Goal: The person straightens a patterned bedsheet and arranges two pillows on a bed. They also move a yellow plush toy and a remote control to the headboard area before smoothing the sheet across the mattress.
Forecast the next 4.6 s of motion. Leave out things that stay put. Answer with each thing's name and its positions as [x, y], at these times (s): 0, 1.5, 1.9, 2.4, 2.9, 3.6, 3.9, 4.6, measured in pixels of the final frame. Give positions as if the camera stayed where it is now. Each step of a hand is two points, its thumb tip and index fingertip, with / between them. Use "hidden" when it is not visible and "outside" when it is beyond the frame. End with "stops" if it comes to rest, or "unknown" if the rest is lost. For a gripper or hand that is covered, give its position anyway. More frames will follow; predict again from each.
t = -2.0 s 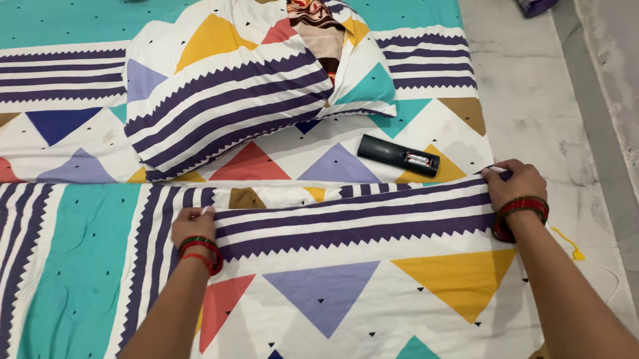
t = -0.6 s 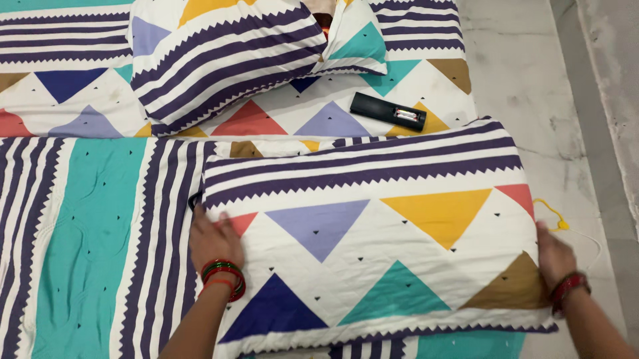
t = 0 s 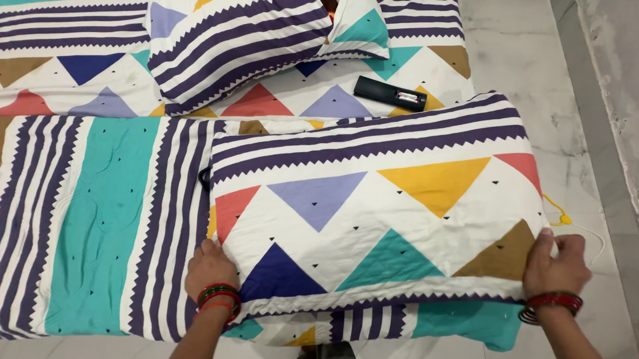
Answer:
patterned pillow with triangles and stripes: [374, 211] [352, 237] [358, 246] [350, 240] [343, 212] [438, 219] outside outside
left hand: [216, 244]/[212, 251] [197, 204]/[193, 204] [196, 177]/[194, 181] [226, 173]/[198, 154] [242, 195]/[211, 172] [251, 181]/[224, 188] [376, 97]/[347, 106] outside
right hand: [547, 235]/[554, 251] [479, 167]/[486, 155] [373, 178]/[379, 159] [339, 196]/[347, 162] [426, 191]/[445, 154] outside outside outside

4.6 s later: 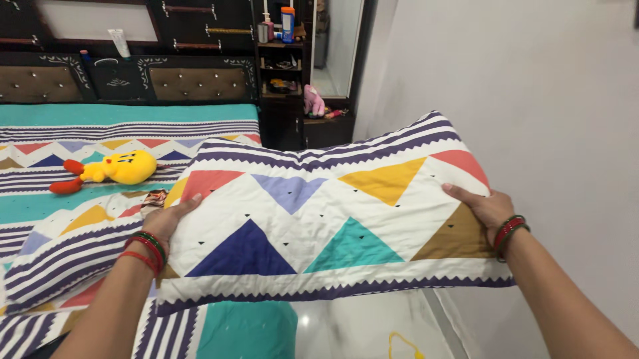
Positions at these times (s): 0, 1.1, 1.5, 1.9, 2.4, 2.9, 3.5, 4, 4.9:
patterned pillow with triangles and stripes: [334, 214] [256, 121] [231, 122] [215, 119] [213, 129] [218, 138] [217, 141] [208, 131] [197, 133]
left hand: [200, 199]/[196, 210] [168, 118]/[144, 137] [162, 128]/[142, 147] [150, 120]/[129, 132] [158, 130]/[140, 132] [178, 164]/[189, 180] [176, 167]/[181, 186] [192, 128]/[179, 125] [160, 180]/[139, 190]
right hand: [447, 189]/[458, 189] [312, 88]/[320, 94] [277, 92]/[284, 97] [255, 100]/[262, 104] [249, 129]/[255, 125] [223, 110]/[229, 109] [223, 110]/[227, 109] [206, 132]/[202, 125] [212, 134]/[209, 127]

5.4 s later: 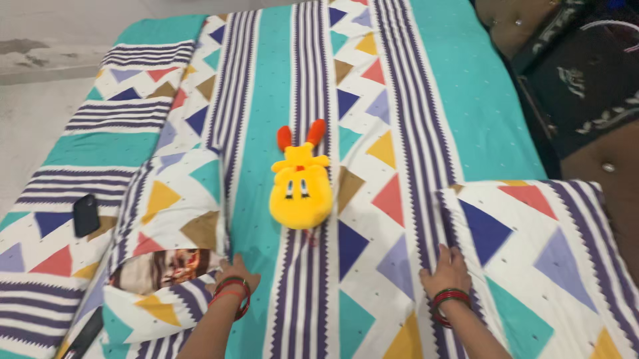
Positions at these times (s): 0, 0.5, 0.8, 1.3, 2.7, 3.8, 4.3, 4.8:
patterned pillow with open-backed cover: [168, 244] [157, 234] [137, 238] [71, 257] [236, 282] [219, 268] [208, 263] [199, 254]
left hand: [257, 276]/[236, 253] [182, 300]/[180, 274] [179, 288]/[180, 289] [89, 245]/[94, 255] [165, 298]/[149, 289] [117, 314]/[116, 321] [161, 202]/[159, 207] [152, 207]/[152, 213]
right hand: [423, 272]/[445, 244] [289, 266]/[296, 242] [212, 293]/[215, 261] [147, 267]/[184, 242] [335, 264]/[357, 251] [361, 265]/[373, 270] [285, 215]/[301, 205] [301, 222]/[328, 231]

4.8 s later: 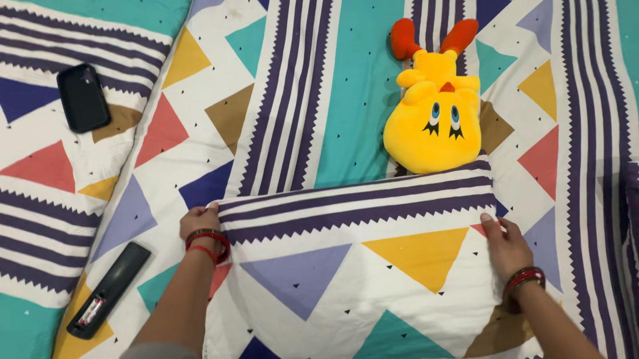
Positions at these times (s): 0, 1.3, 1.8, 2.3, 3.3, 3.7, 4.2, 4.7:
patterned pillow with open-backed cover: [364, 274] [365, 278] [386, 289] [405, 292] [411, 298] [423, 294] [393, 291] [398, 275]
left hand: [214, 205]/[212, 213] [208, 219]/[210, 227] [242, 258]/[217, 253] [247, 264]/[245, 267] [263, 227]/[254, 234] [250, 226]/[251, 235] [338, 262]/[315, 231] [275, 287]/[241, 267]
right hand: [485, 215]/[501, 219] [400, 237]/[413, 216] [345, 247]/[345, 235] [308, 237]/[302, 235] [364, 214]/[367, 214] [361, 201]/[362, 201] [346, 262]/[353, 224] [513, 242]/[532, 209]

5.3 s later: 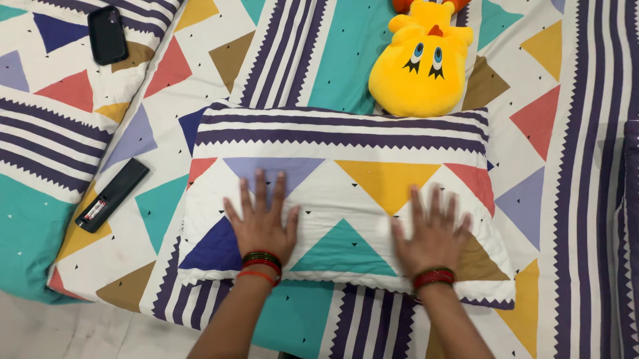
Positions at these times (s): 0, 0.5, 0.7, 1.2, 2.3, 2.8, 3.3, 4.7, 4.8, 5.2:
patterned pillow with open-backed cover: [344, 199] [353, 191] [350, 188] [322, 211] [312, 226] [313, 226] [320, 213] [344, 223] [362, 215] [502, 180]
left hand: [296, 206]/[282, 172] [199, 192]/[184, 200] [182, 203]/[189, 223] [151, 196]/[158, 213] [200, 124]/[195, 128] [277, 156]/[269, 130] [267, 143]/[256, 106] [250, 179]/[233, 183] [279, 166]/[259, 163] [463, 72]/[428, 58]
right hand: [395, 221]/[417, 186] [515, 275]/[494, 296] [515, 262]/[511, 295] [511, 234]/[503, 247] [475, 208]/[486, 219] [314, 177]/[334, 152] [383, 192]/[418, 175] [447, 292]/[453, 277] [466, 293]/[471, 281] [601, 283]/[570, 274]

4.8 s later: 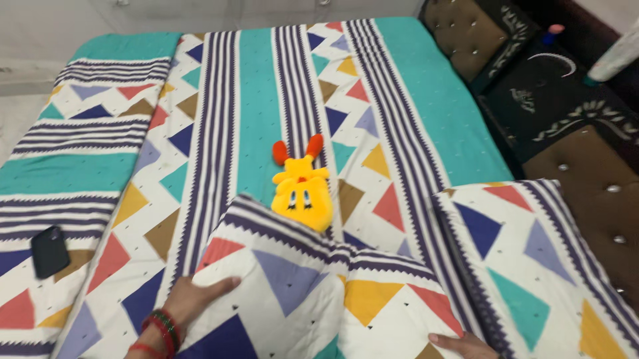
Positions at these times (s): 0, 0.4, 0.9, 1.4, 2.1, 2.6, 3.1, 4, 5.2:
patterned pillow with open-backed cover: [319, 299] [407, 227] [455, 144] [466, 140] [474, 136] [471, 141] [470, 138] [539, 193] [543, 179]
left hand: [234, 284]/[217, 288] [338, 175]/[318, 170] [442, 60]/[432, 28] [428, 162]/[396, 164] [441, 153]/[418, 162] [432, 188]/[424, 197] [432, 176]/[415, 151] [521, 294]/[521, 244] [308, 288]/[325, 241]
right hand: [433, 333]/[436, 321] [509, 278]/[494, 280] [526, 215]/[506, 216] [493, 173]/[496, 184] [510, 162]/[509, 169] [498, 178]/[515, 190] [498, 164]/[522, 143] [521, 246]/[553, 224] [493, 345]/[504, 273]

